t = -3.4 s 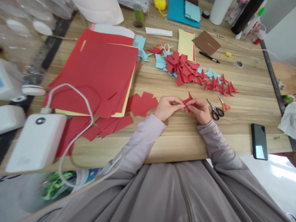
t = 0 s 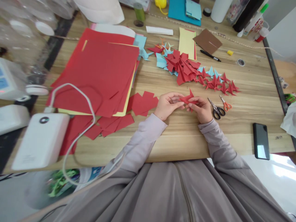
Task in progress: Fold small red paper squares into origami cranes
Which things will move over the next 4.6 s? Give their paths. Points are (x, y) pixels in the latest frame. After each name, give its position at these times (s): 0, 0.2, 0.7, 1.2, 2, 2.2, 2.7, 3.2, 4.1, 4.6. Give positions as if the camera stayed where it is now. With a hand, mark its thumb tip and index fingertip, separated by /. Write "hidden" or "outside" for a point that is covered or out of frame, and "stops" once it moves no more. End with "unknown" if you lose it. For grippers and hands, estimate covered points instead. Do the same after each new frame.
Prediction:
left hand: (186, 103)/(184, 97) (186, 103)/(183, 100) (186, 104)/(184, 104) (186, 102)/(182, 103) (186, 101)/(182, 102) (186, 101)/(182, 102) (186, 100)/(182, 96) (186, 104)/(182, 97) (187, 108)/(184, 103) (187, 109)/(184, 108)

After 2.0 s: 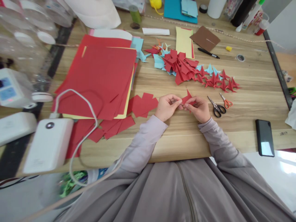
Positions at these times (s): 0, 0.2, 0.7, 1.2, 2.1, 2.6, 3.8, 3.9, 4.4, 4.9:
left hand: (185, 100)/(181, 102) (185, 101)/(181, 101) (185, 100)/(181, 96) (185, 103)/(181, 97) (187, 107)/(183, 103) (187, 108)/(183, 107) (187, 108)/(183, 107) (187, 108)/(182, 107) (186, 108)/(180, 105) (186, 108)/(180, 105)

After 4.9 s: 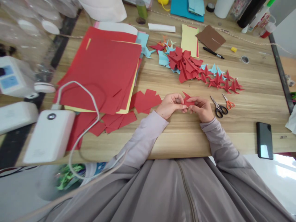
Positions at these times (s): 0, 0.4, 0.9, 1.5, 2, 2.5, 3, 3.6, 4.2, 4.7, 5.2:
left hand: (189, 107)/(183, 104) (188, 103)/(184, 101) (191, 107)/(185, 104) (188, 106)/(188, 101) (187, 101)/(188, 94) (189, 106)/(190, 97) (185, 98)/(189, 95) (185, 99)/(183, 91) (186, 100)/(182, 84) (189, 105)/(190, 103) (189, 102)/(189, 103)
right hand: (188, 106)/(187, 101) (190, 104)/(189, 99) (188, 106)/(188, 102) (192, 105)/(191, 101) (193, 103)/(192, 100) (191, 104)/(190, 102) (194, 103)/(193, 101) (197, 97)/(197, 93) (190, 101)/(195, 98) (190, 103)/(193, 101) (188, 106)/(190, 102)

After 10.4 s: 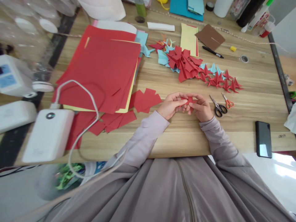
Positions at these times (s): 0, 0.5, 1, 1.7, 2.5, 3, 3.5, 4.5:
partly folded red paper crane: (190, 101) (189, 101) (189, 102) (189, 101) (188, 97) (188, 95) (187, 95) (186, 94)
right hand: (189, 104)/(186, 96) (190, 105)/(188, 95) (186, 106)/(185, 98) (189, 105)/(185, 96) (194, 99)/(194, 94) (191, 99)/(195, 95) (189, 102)/(190, 101) (189, 102)/(188, 102)

